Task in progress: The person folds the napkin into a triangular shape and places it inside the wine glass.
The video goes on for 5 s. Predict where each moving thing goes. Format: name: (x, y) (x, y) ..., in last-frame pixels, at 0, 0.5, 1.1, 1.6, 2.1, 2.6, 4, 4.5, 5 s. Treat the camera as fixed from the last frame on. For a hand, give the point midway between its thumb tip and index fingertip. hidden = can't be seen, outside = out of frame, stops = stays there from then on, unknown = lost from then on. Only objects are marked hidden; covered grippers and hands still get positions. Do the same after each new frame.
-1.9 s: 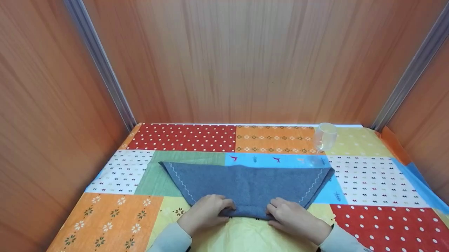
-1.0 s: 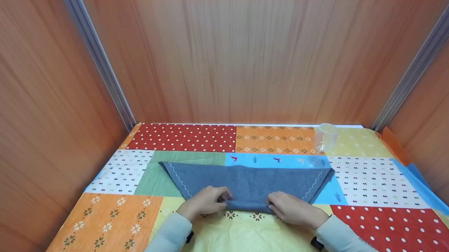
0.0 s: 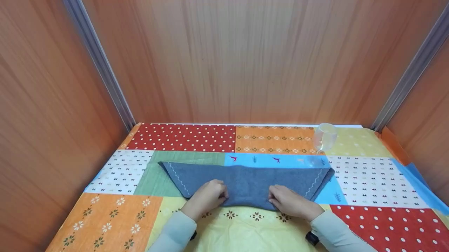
left hand: (224, 198) (220, 201) (220, 201) (222, 203) (222, 194) (222, 189) (216, 192) (221, 196) (220, 192)
right hand: (266, 201) (266, 202) (267, 208) (267, 206) (269, 199) (269, 193) (272, 192) (274, 200) (273, 195)

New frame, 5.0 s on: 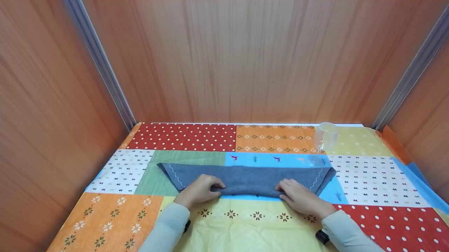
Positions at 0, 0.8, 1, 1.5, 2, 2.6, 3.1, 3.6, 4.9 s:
right hand: (274, 194) (276, 187) (276, 187) (278, 187) (278, 187) (276, 191) (278, 188) stops

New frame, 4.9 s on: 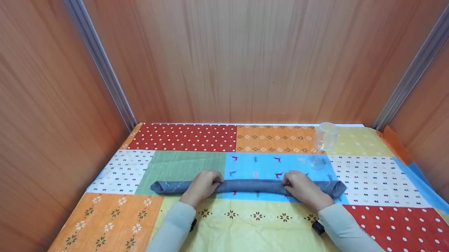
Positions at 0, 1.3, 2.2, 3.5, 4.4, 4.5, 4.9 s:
blue-gray cloth napkin: (251, 185) (252, 187) (252, 185) (253, 185) (254, 182) (254, 180) (256, 172)
left hand: (219, 183) (219, 187) (231, 184) (244, 183) (244, 187) (243, 186) (248, 178)
right hand: (280, 187) (281, 189) (279, 186) (257, 187) (258, 185) (258, 183) (260, 177)

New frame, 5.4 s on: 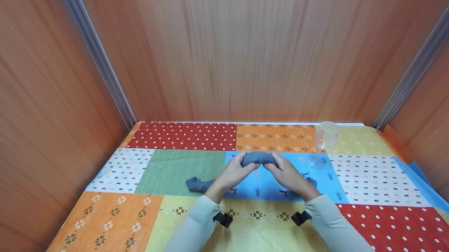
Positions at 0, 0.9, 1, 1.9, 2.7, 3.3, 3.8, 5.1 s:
blue-gray cloth napkin: (257, 160) (259, 167) (258, 167) (261, 169) (261, 170) (256, 168) (238, 164) (179, 157)
left hand: (256, 161) (261, 147) (261, 147) (263, 146) (273, 177) (264, 168) (242, 159) (183, 151)
right hand: (261, 163) (260, 147) (259, 148) (256, 152) (258, 153) (265, 152) (285, 155) (314, 148)

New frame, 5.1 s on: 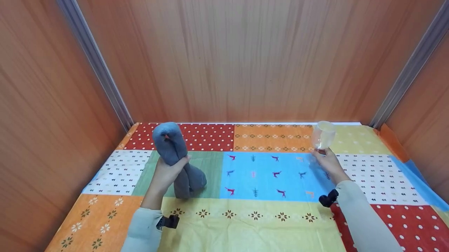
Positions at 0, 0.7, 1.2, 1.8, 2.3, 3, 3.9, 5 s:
blue-gray cloth napkin: (176, 158) (175, 159) (180, 161) (193, 163) (199, 164) (202, 163) (214, 163) (233, 172)
clear wine glass: (321, 141) (317, 145) (295, 149) (268, 157) (261, 159) stops
left hand: (181, 152) (179, 153) (186, 154) (199, 157) (204, 159) (207, 158) (219, 159) (240, 172)
right hand: (312, 147) (307, 154) (286, 157) (258, 166) (253, 168) (266, 166) (278, 140) (243, 169)

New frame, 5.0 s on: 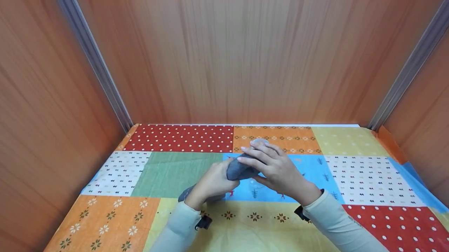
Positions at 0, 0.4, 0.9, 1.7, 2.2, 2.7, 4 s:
blue-gray cloth napkin: (232, 173) (232, 173) (228, 169) (228, 155) (226, 148) (230, 135) (239, 124)
left hand: (239, 173) (238, 173) (236, 164) (256, 165) (252, 151) (257, 137) (256, 131)
right hand: (241, 170) (242, 168) (249, 158) (264, 150) (263, 151) (265, 142) (264, 133)

